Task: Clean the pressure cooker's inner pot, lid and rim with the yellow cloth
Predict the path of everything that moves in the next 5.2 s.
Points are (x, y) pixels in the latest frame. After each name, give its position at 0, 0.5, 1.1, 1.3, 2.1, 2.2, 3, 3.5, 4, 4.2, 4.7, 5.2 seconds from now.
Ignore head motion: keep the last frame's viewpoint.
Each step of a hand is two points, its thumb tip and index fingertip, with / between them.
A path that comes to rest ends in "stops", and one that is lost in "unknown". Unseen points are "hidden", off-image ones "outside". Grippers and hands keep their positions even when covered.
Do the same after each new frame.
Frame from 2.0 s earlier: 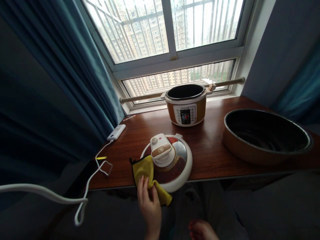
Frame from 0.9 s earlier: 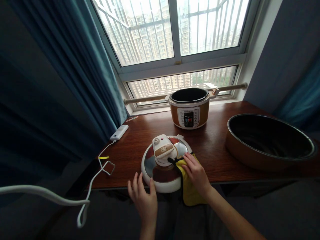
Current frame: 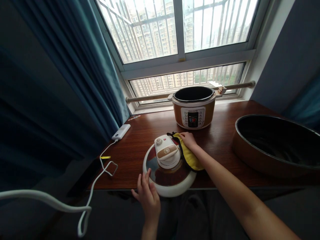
yellow cloth with black trim: (189, 154) (172, 164) (181, 165) (180, 162) (187, 162) (188, 162) (205, 171) (205, 171) (204, 171) (203, 171) (203, 171) (204, 182)
white-rimmed pressure cooker lid: (169, 164) (169, 164) (169, 164) (169, 164) (169, 164) (169, 164) (169, 164) (169, 164) (174, 163) (166, 160) (144, 154) (140, 153)
left hand: (152, 183)/(146, 172) (151, 182)/(143, 173) (154, 181)/(142, 173) (153, 181)/(143, 173) (155, 180)/(145, 171) (155, 180)/(145, 171) (155, 180)/(148, 170) (173, 158)/(168, 146) (180, 149)/(175, 146) (171, 145)/(167, 142) (148, 138)/(142, 138) (161, 178)/(156, 166)
right hand: (179, 135)/(178, 137) (153, 156)/(155, 158) (156, 148)/(160, 152) (157, 148)/(161, 151) (183, 134)/(181, 141) (185, 134)/(184, 140) (202, 142)/(200, 144) (202, 144)/(202, 145) (203, 143)/(202, 145) (202, 143)/(202, 145) (202, 143)/(201, 145) (197, 165)/(195, 157)

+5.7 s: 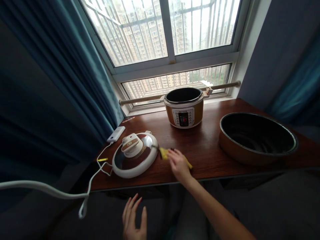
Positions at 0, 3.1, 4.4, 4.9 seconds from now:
yellow cloth with black trim: (171, 156) (192, 129) (198, 96) (195, 96)
brown and white pressure cooker body: (184, 109) (188, 126) stops
left hand: (145, 209)/(143, 199) (166, 173)/(167, 163) (201, 129)/(194, 121) (200, 128)/(194, 121)
right hand: (173, 157)/(168, 153) (184, 128)/(190, 125) (193, 96)/(190, 98) (193, 98)/(190, 96)

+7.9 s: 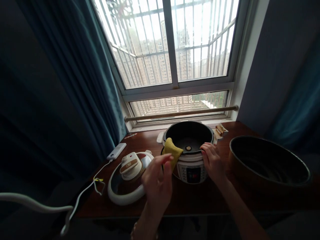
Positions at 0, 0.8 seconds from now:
yellow cloth with black trim: (171, 152) (179, 125)
left hand: (174, 158)/(176, 149) (169, 132)/(180, 126)

